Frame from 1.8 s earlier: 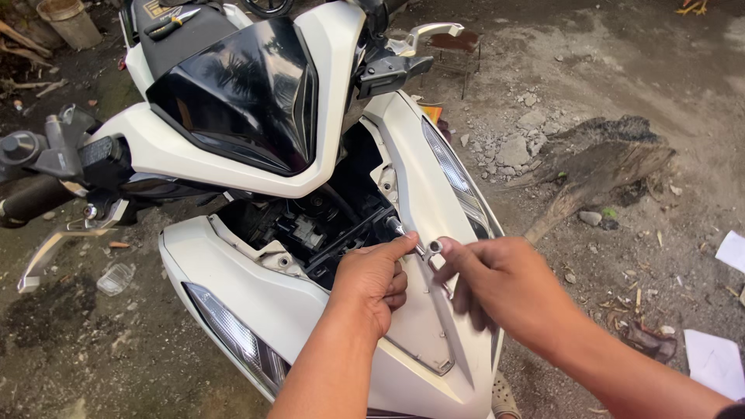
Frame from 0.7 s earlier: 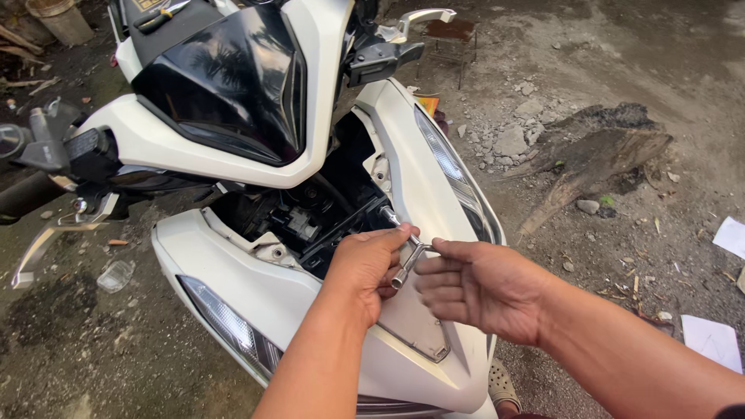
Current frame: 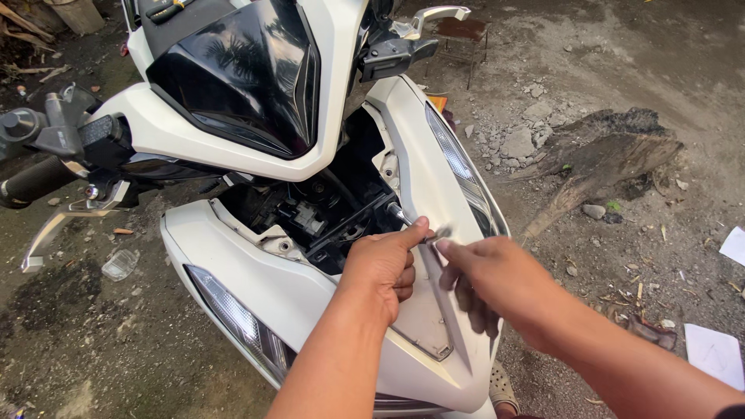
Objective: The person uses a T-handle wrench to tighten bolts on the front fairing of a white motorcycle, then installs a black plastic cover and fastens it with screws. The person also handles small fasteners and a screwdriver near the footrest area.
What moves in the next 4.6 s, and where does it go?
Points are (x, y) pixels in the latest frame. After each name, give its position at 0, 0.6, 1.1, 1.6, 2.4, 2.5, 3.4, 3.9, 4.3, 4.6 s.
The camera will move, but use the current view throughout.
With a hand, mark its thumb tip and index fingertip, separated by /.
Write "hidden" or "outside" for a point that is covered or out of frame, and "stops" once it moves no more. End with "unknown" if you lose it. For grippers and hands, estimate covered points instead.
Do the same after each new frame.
left hand: (426, 217)/(428, 236) (421, 227)/(410, 242) (419, 225)/(425, 240) (416, 229)/(425, 237) (422, 219)/(414, 238) (424, 221)/(413, 243) (421, 217)/(419, 239) (423, 216)/(423, 232) stops
right hand: (448, 253)/(454, 291) (441, 265)/(448, 290) (443, 232)/(432, 270) (452, 232)/(442, 247) (452, 247)/(464, 293) (441, 249)/(460, 243) (438, 267)/(462, 242) (446, 240)/(429, 269) (447, 228)/(437, 240) (451, 244)/(438, 241)

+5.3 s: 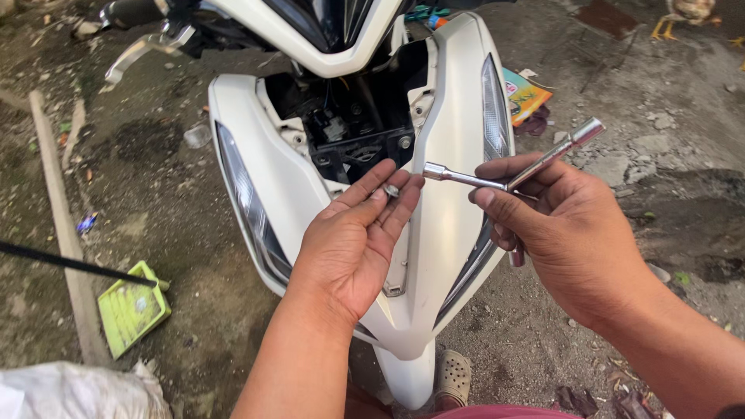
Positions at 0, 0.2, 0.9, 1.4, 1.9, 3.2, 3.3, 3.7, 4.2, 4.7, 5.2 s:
chrome Y-shaped socket wrench: (509, 187) (482, 206) (383, 245) (324, 239) (321, 240) (322, 256) (323, 255) (321, 256) (312, 252) (306, 243) (313, 239)
small silver bolt: (392, 191) (384, 199) (317, 218) hidden hidden hidden hidden hidden hidden hidden hidden
left hand: (378, 191)/(393, 168) (369, 200)/(376, 177) (307, 208)/(314, 205) (306, 208)/(308, 197) (298, 212)/(304, 205) (301, 217)/(308, 214) (300, 217)/(307, 211) (291, 229)/(307, 220) (296, 234)/(308, 232) (297, 236)/(307, 222) (297, 231)/(306, 220)
right hand: (487, 200)/(484, 182) (462, 216)/(456, 201) (364, 255)/(361, 245) (337, 260)/(312, 212) (329, 263)/(310, 218) (332, 277)/(310, 225) (328, 280)/(306, 224) (322, 242)/(317, 230) (329, 249)/(322, 269) (313, 236)/(288, 257) (309, 250)/(313, 271)

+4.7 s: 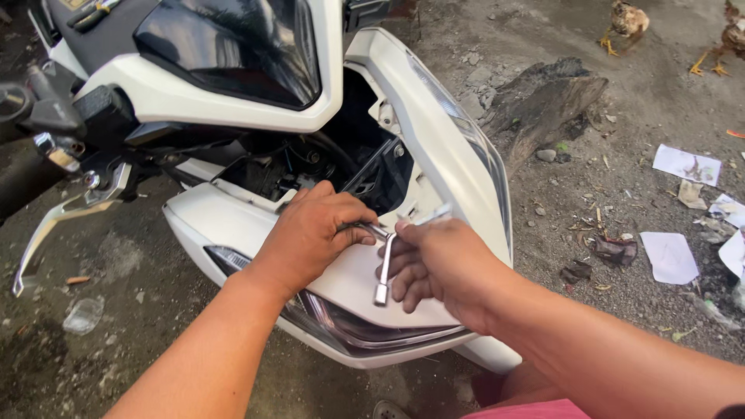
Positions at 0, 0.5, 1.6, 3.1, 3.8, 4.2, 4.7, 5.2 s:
right hand: (399, 218)/(386, 258) (391, 247)/(401, 273) (388, 258)/(391, 197) (408, 245)/(383, 234) (394, 265)/(382, 216) (393, 216)/(388, 258) (399, 247)/(408, 260) (403, 262)/(403, 210)

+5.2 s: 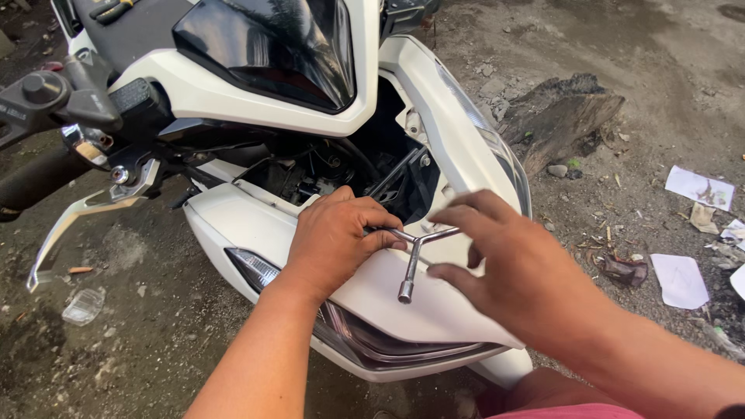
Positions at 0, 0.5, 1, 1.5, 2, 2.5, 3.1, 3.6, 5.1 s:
right hand: (425, 272)/(428, 218) (439, 248)/(459, 290) (429, 235)/(430, 278) (438, 220)/(428, 256) (414, 280)/(429, 252) (435, 213)/(430, 260) (426, 269)/(425, 248) (443, 264)/(442, 224) (411, 261)/(422, 244)

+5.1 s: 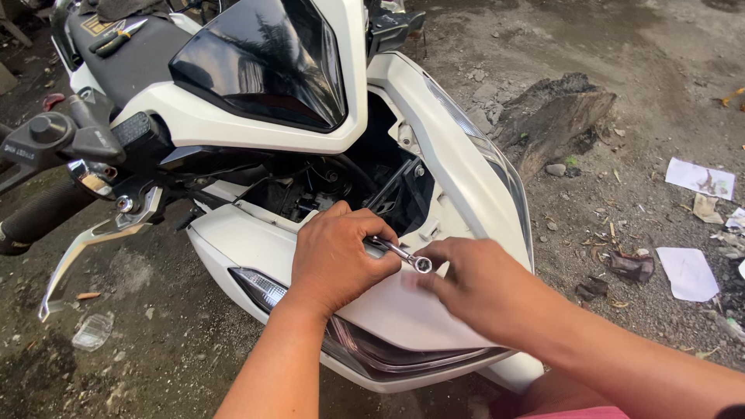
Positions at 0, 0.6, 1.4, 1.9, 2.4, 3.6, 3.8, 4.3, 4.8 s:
chrome Y-shaped socket wrench: (414, 261) (413, 253) (414, 260) (415, 252) (415, 254) (417, 256) (414, 255) (416, 249) (409, 242)
right hand: (409, 277)/(419, 259) (421, 290)/(430, 236) (416, 278)/(421, 255) (429, 262)/(441, 274) (428, 241)/(427, 279) (431, 236)/(429, 278) (432, 267)/(440, 241) (417, 234)/(418, 280) (412, 255)/(423, 255)

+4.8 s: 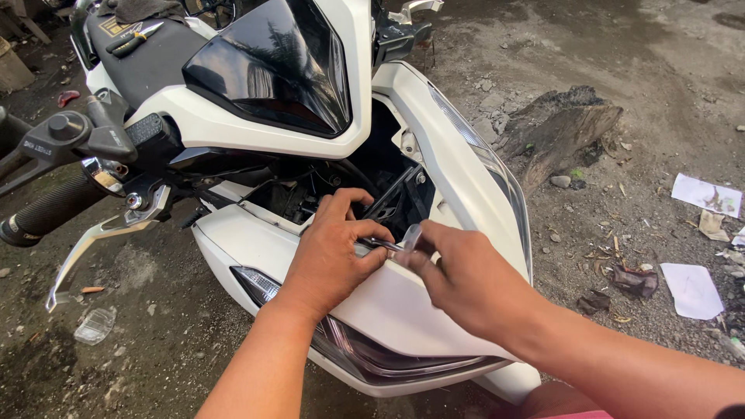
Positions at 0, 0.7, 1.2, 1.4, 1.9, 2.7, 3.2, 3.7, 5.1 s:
chrome Y-shaped socket wrench: (404, 248) (411, 250) (408, 241) (408, 245) (408, 243) (403, 248) (406, 252) (408, 248) (443, 204)
left hand: (384, 255)/(386, 241) (389, 249)/(379, 239) (392, 247)/(377, 239) (391, 247)/(377, 235) (389, 243)/(380, 218) (381, 247)/(367, 240) (384, 253)/(371, 229) (394, 265)/(359, 166) (428, 200)/(428, 187)
right hand: (407, 260)/(418, 260) (411, 271)/(396, 246) (434, 265)/(446, 272) (403, 260)/(398, 236) (419, 230)/(415, 241) (404, 231)/(392, 275) (425, 269)/(406, 250) (411, 255)/(404, 242) (468, 225)/(477, 242)

